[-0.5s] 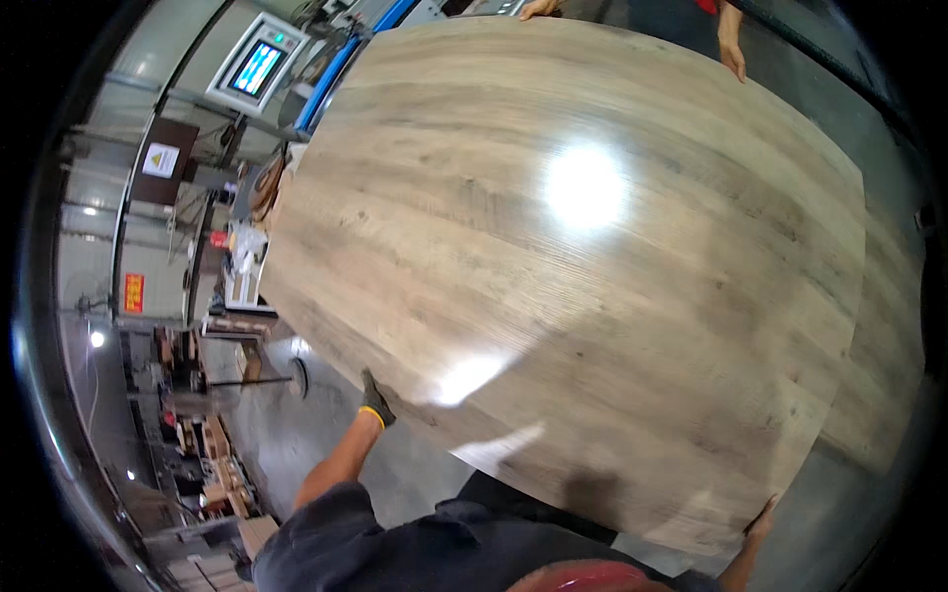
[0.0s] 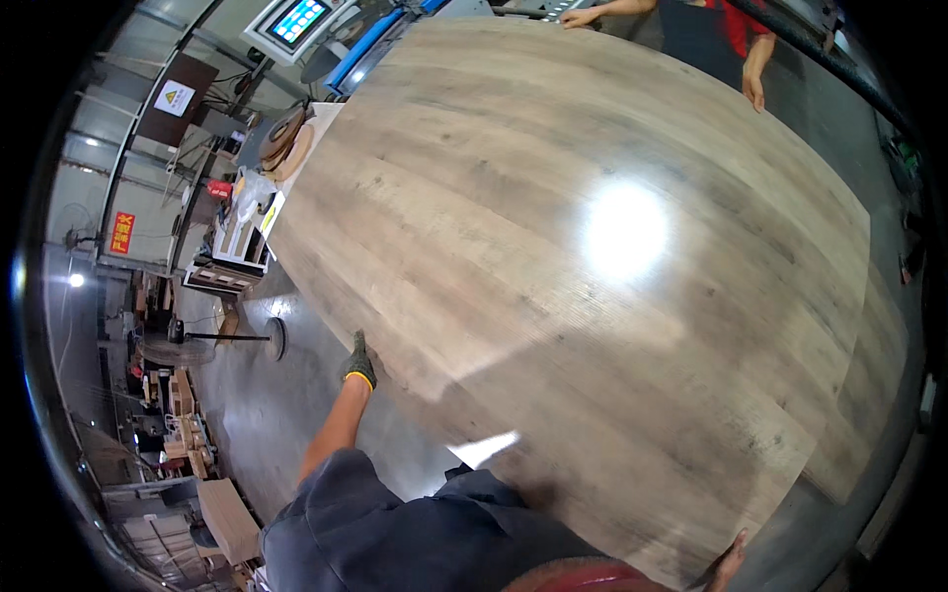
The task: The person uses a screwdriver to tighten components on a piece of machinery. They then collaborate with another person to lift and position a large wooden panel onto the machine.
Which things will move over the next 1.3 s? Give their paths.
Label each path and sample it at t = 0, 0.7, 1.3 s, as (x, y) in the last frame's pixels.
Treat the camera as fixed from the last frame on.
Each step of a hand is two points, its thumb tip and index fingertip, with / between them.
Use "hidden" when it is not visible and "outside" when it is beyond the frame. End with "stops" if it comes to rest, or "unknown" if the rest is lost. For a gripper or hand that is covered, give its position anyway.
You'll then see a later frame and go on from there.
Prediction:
large wood-grain panel: (570, 266) (540, 261) (556, 259)
left hand: (360, 332)/(379, 340) (350, 350)/(362, 348) (344, 343)/(354, 361)
right hand: (745, 533)/(735, 533) (727, 544)/(715, 559) (729, 547)/(706, 577)

